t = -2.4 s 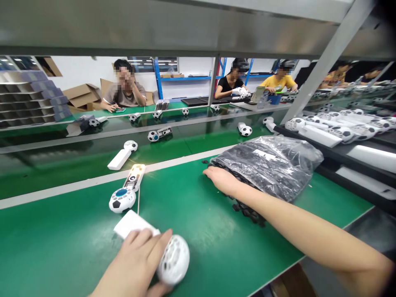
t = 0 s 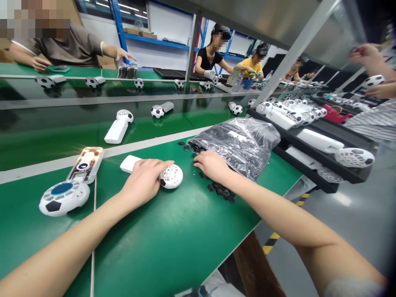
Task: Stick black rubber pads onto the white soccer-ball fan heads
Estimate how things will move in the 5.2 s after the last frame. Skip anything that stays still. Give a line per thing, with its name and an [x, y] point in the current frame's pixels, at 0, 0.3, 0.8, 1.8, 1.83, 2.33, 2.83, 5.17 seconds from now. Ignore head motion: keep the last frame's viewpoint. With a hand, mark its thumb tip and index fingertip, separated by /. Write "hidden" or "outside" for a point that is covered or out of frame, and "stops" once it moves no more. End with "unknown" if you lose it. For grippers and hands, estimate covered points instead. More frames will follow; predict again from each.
left hand: [156, 178]/[174, 164] [154, 179]/[173, 162] [178, 189]/[172, 164] [171, 192]/[178, 171] [170, 192]/[178, 170] [165, 194]/[178, 172] [174, 188]/[176, 170] unknown
right hand: [195, 164]/[196, 163] [196, 163]/[192, 164] [176, 183]/[178, 178] [192, 158]/[191, 156] [192, 158]/[191, 156] [182, 180]/[180, 183] [172, 184]/[173, 179] [189, 168]/[187, 166]

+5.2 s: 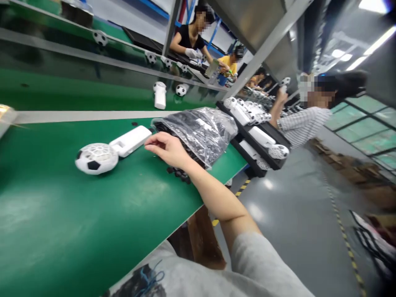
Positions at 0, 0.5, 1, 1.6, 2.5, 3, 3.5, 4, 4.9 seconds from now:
white soccer-ball handheld fan: [110, 152] [110, 152] [110, 152] [102, 153] [96, 144] [86, 69] stops
white soccer-ball handheld fan: hidden hidden hidden hidden hidden hidden hidden [97, 150] [124, 165]
small black rubber pad: hidden hidden [137, 154] [112, 161] hidden hidden hidden hidden hidden
small black rubber pad: hidden hidden hidden hidden hidden hidden hidden [148, 144] [140, 174]
right hand: [151, 148]/[150, 147] [152, 146]/[152, 144] [142, 154]/[136, 155] [115, 160]/[114, 161] [116, 155]/[124, 152] [156, 142]/[154, 140] [141, 127]/[138, 129] [152, 145]/[151, 145] [144, 175]/[141, 174]

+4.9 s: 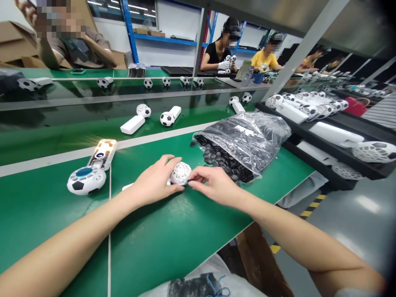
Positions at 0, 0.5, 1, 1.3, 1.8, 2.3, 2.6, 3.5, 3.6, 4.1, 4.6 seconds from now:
white soccer-ball handheld fan: [178, 174] [171, 172] [172, 170] [173, 170] [164, 161] [161, 162] [163, 163] stops
small black rubber pad: [188, 181] [178, 181] [177, 179] hidden hidden hidden hidden hidden hidden hidden hidden
left hand: [183, 187]/[181, 160] [181, 184]/[174, 158] [180, 181]/[178, 163] [171, 180]/[178, 160] [155, 165]/[175, 155] [156, 171]/[173, 153] [176, 180]/[171, 154] [177, 180]/[174, 155] [177, 175]/[174, 156] [166, 181]/[177, 162] [171, 183]/[175, 159]
right hand: [192, 182]/[189, 181] [182, 180]/[181, 182] [180, 180]/[181, 163] [191, 144]/[189, 143] [199, 146]/[197, 148] [189, 162]/[186, 163] [178, 171]/[177, 171] [190, 148]/[189, 145] [191, 147]/[190, 148] [190, 165]/[185, 167] [180, 176]/[179, 177]

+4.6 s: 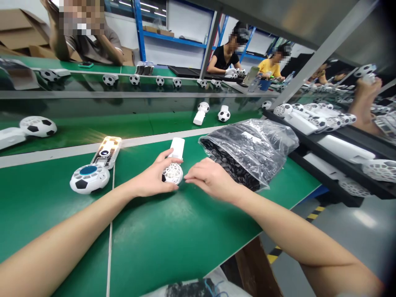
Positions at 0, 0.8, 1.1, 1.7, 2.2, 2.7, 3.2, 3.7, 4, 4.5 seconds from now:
white soccer-ball handheld fan: [174, 167] [174, 165] [176, 166] [177, 167] [175, 168] [168, 168] [168, 167] [168, 166] [168, 164] [166, 169]
left hand: [177, 187]/[182, 163] [177, 183]/[183, 166] [179, 185]/[181, 165] [168, 184]/[181, 164] [174, 182]/[179, 162] [179, 183]/[179, 163] stops
right hand: [188, 181]/[186, 182] [176, 180]/[183, 177] [203, 163]/[204, 165] [213, 176]/[213, 173] [194, 172]/[186, 173] [176, 177]/[175, 180] [175, 175]/[180, 171] stops

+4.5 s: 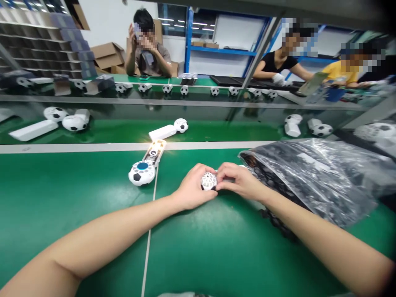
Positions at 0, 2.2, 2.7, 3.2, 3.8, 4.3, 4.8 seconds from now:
white soccer-ball handheld fan: [210, 181] [230, 123] [284, 132] stops
white soccer-ball handheld fan: [77, 121] [77, 121] [143, 142] [203, 160] [239, 191] [232, 190] [235, 188]
right hand: [216, 187]/[219, 186] [229, 138]/[233, 129] [267, 187]/[259, 183] [251, 181]/[249, 178] [257, 189]/[252, 188] [239, 203]/[234, 201] [231, 200]/[235, 178]

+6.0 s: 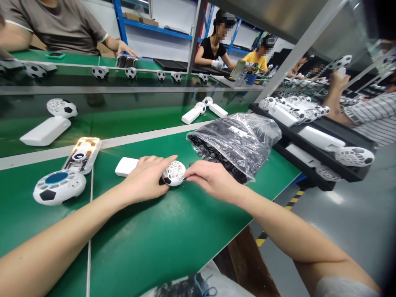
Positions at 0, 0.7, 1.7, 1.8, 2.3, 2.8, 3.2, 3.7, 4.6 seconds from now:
white soccer-ball handheld fan: [170, 172] [171, 174] [171, 177] [172, 178] [163, 173] [164, 172] [165, 171] [166, 169] [165, 162]
small black rubber pad: hidden hidden hidden hidden [191, 162] [182, 171] [171, 181] hidden hidden
left hand: [170, 183]/[178, 158] [185, 191]/[178, 161] [184, 186]/[178, 167] [183, 184]/[179, 167] [176, 185]/[172, 161] [163, 189]/[177, 165] [175, 190]/[177, 169] [170, 185]/[175, 167] [154, 177]/[163, 158]
right hand: [189, 177]/[184, 178] [185, 183]/[183, 184] [178, 182]/[175, 166] [178, 182]/[175, 166] [193, 164]/[192, 161] [185, 173]/[178, 172] [173, 181]/[175, 180] [182, 160]/[187, 162] [205, 162]/[203, 163]

